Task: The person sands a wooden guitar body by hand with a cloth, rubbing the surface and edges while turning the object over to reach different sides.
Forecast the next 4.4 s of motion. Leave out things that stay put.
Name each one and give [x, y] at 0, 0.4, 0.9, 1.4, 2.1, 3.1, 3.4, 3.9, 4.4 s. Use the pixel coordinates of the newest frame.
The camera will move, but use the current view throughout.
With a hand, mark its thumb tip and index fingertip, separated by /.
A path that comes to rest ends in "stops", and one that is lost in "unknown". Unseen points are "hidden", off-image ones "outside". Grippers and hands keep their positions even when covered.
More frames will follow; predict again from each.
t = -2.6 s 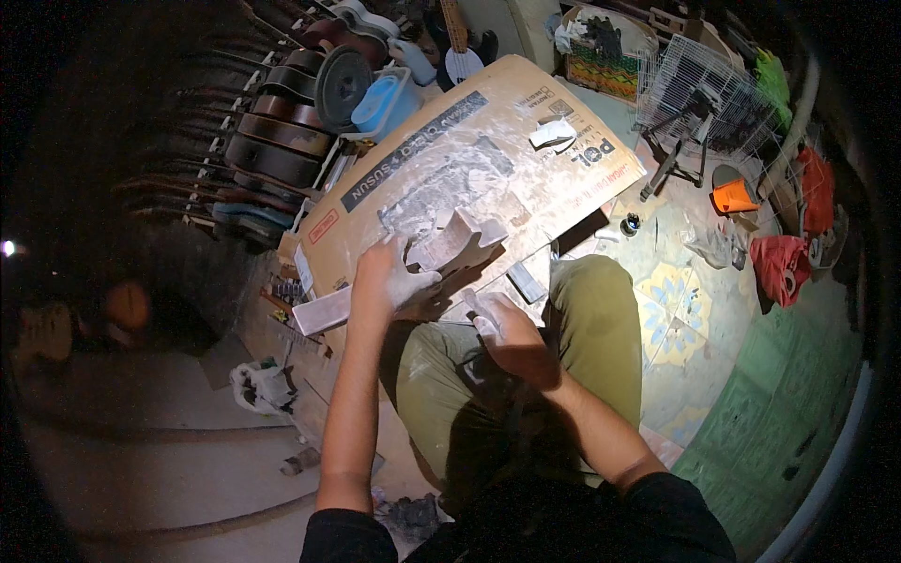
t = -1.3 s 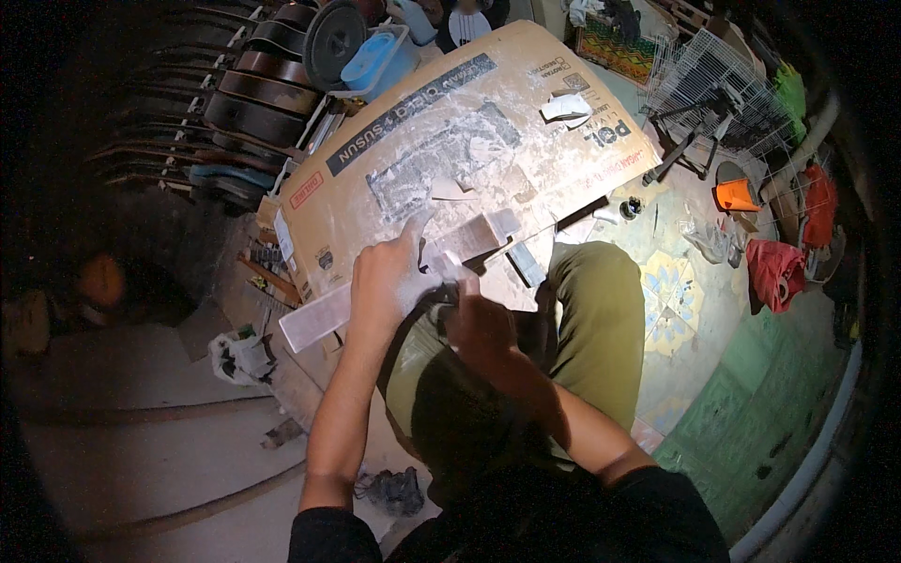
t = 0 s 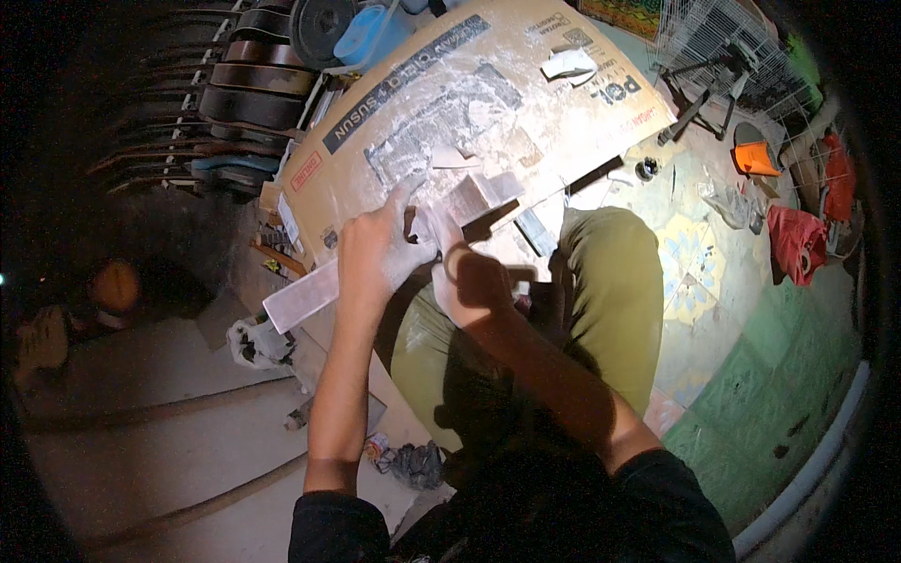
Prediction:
small wooden guitar body: [420, 229] [416, 233] [416, 229] [417, 225] [418, 224] [424, 218] [430, 219] [435, 224] [437, 223]
folded sanding cloth: [435, 222] [439, 251] [440, 249] [441, 246] [431, 224] [428, 211] [478, 272] [492, 277] [488, 282]
left hand: [434, 237]/[417, 177] [424, 237]/[412, 181] [428, 236]/[410, 180] [430, 231]/[415, 179] [434, 233]/[417, 183] [433, 243]/[421, 186] [426, 246]/[419, 207] [434, 248]/[425, 214] [430, 245]/[425, 215]
right hand: [447, 276]/[445, 257] [442, 284]/[444, 252] [443, 276]/[444, 257] [438, 267]/[440, 241] [451, 275]/[455, 266] [432, 256]/[430, 219] [501, 300]/[492, 267] [511, 300]/[503, 267] [510, 301]/[497, 275]

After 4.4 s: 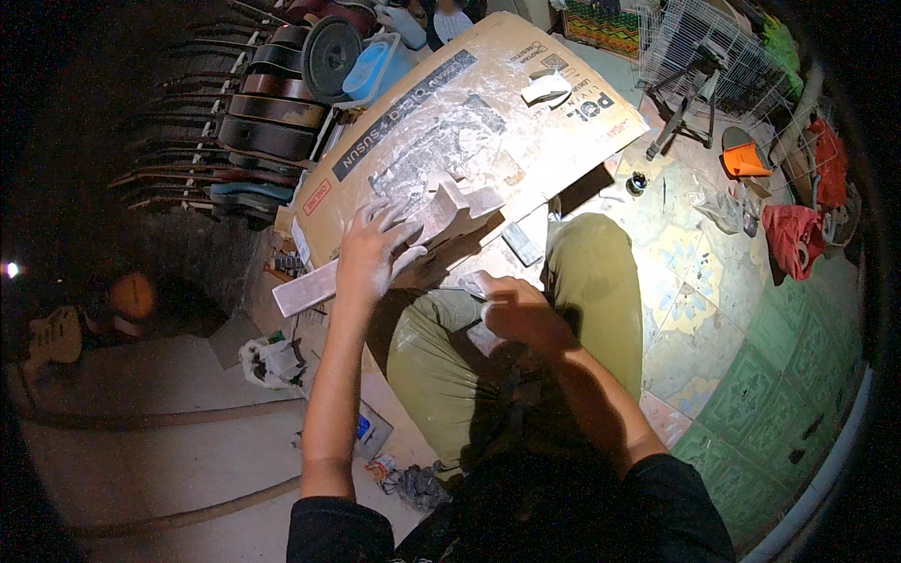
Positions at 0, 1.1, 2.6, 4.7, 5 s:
small wooden guitar body: [422, 231] [414, 252] [408, 238] stops
folded sanding cloth: [472, 284] [435, 249] [429, 241] [424, 244] [428, 258]
left hand: [417, 251]/[412, 224] [419, 256]/[397, 246] [415, 251]/[390, 230] [419, 249]/[393, 237] [417, 240]/[389, 230]
right hand: [492, 301]/[480, 278] [447, 275]/[436, 241] [438, 265]/[430, 235] [436, 278]/[438, 259] [429, 287]/[433, 287]

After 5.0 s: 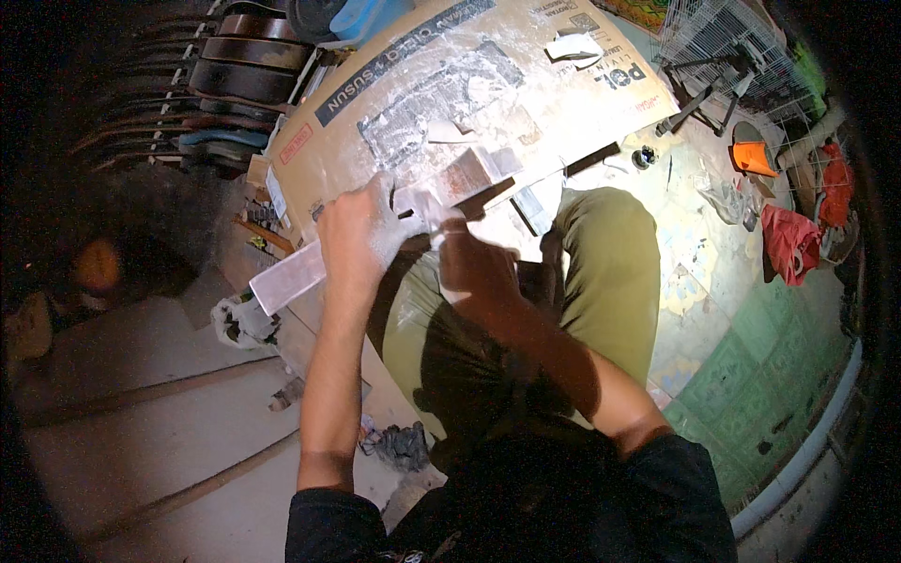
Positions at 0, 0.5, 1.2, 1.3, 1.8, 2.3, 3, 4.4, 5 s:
small wooden guitar body: [410, 204] [405, 195] [403, 193] [408, 202] [408, 197] [403, 195] [420, 178] stops
folded sanding cloth: [432, 221] [429, 211] [424, 193] [431, 225] [430, 227] [424, 221] [432, 183] [474, 244] [470, 247]
left hand: [428, 205]/[392, 189] [419, 202]/[385, 187] [421, 199]/[389, 185] [416, 201]/[384, 187] [415, 199]/[384, 184] [410, 198]/[384, 150] [436, 193]/[407, 122] [414, 208]/[405, 173] [420, 209]/[406, 170]
right hand: [433, 255]/[437, 255] [438, 251]/[433, 229] [445, 261]/[441, 244] [439, 255]/[433, 229] [438, 260]/[433, 244] [439, 255]/[432, 226] [425, 220]/[418, 200] [492, 265]/[483, 243] [490, 267]/[480, 245]

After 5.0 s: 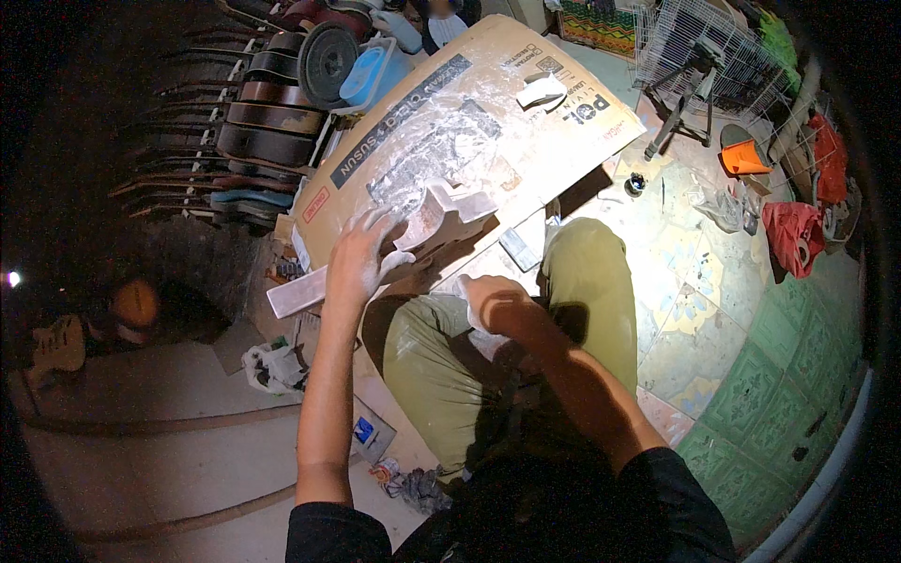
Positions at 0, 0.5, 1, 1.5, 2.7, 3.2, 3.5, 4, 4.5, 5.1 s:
folded sanding cloth: [462, 287] [462, 289] [467, 249] [485, 229] [433, 230] [429, 235] [422, 222] [419, 227] [415, 237] [424, 217]
left hand: [411, 255]/[397, 224] [410, 257]/[384, 213] [415, 263]/[392, 229] [426, 264]/[400, 233] [419, 242]/[409, 244] [414, 240]/[394, 241] [399, 242]/[393, 241] [415, 239]/[390, 237] [396, 235]/[386, 235] [413, 233]/[392, 231]
right hand: [479, 303]/[472, 285] [470, 303]/[467, 292] [495, 248]/[469, 238] [509, 258]/[496, 238] [465, 261]/[429, 231] [452, 263]/[418, 226] [454, 258]/[420, 226] [444, 263]/[414, 225] [434, 257]/[400, 228] [449, 257]/[418, 222]

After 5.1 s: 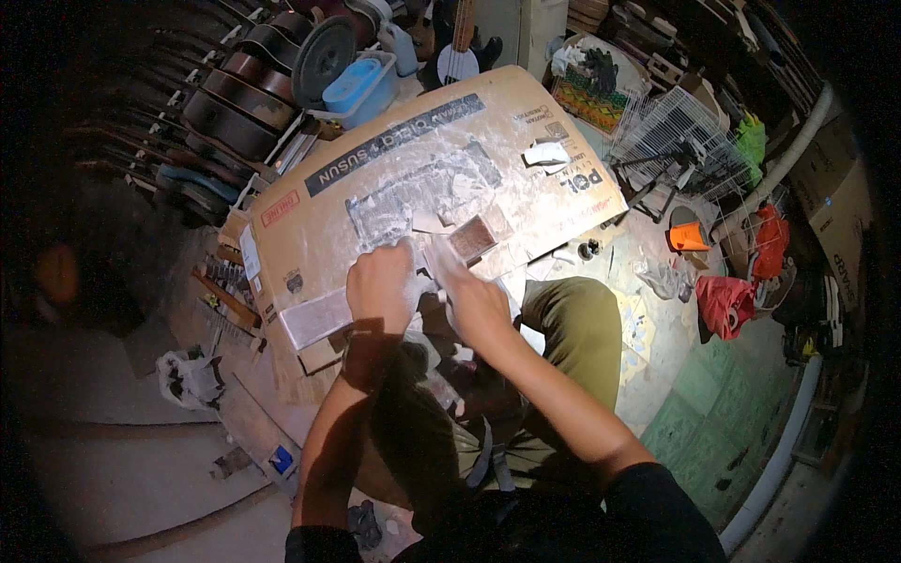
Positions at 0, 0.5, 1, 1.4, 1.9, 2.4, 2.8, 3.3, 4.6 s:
small wooden guitar body: [420, 263] [412, 264] [409, 259] [414, 255] [412, 254] [422, 263] [427, 246] [342, 256] [410, 286]
folded sanding cloth: [435, 255] [432, 273] [425, 269] [429, 239] [473, 208] [522, 233] [531, 223] [467, 232] [523, 237]
left hand: [422, 269]/[396, 262] [404, 264]/[391, 260] [401, 261]/[386, 258] [403, 257]/[391, 258] [415, 282]/[399, 238] [421, 288]/[406, 252] [418, 271]/[411, 241] [347, 266]/[356, 228] [417, 307]/[388, 269]
right hand: [454, 300]/[428, 258] [446, 296]/[421, 255] [439, 286]/[419, 256] [452, 282]/[430, 240] [488, 253]/[469, 198] [525, 260]/[522, 219] [519, 247]/[515, 224] [462, 249]/[454, 228] [524, 268]/[518, 227]

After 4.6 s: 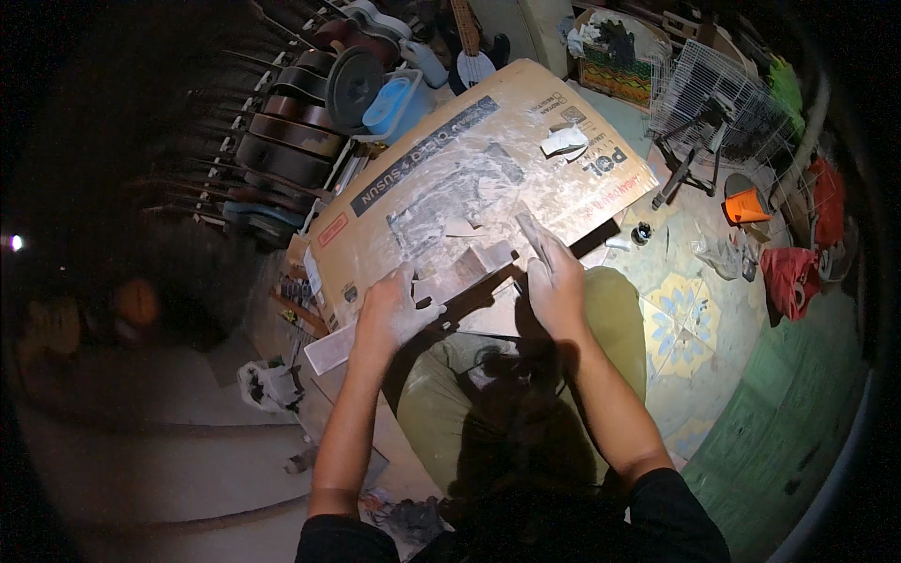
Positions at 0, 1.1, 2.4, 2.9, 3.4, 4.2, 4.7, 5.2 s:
small wooden guitar body: [434, 290] [447, 307] [426, 281] [433, 282] [435, 278] [435, 303] [426, 312] [413, 320]
folded sanding cloth: [531, 234] [454, 296] [563, 247] [539, 246] [517, 248] [504, 289] [471, 305] [457, 315]
left hand: [441, 308]/[414, 277] [427, 313]/[426, 310] [415, 310]/[417, 279] [432, 301]/[416, 282] [438, 302]/[416, 277] [441, 322]/[424, 298] [405, 339]/[412, 317] [390, 348]/[398, 336]
right hand: [536, 264]/[524, 225] [473, 325]/[452, 289] [566, 267]/[562, 242] [547, 271]/[534, 240] [526, 270]/[510, 244] [487, 284]/[486, 266] [463, 332]/[458, 306] [460, 339]/[450, 301]

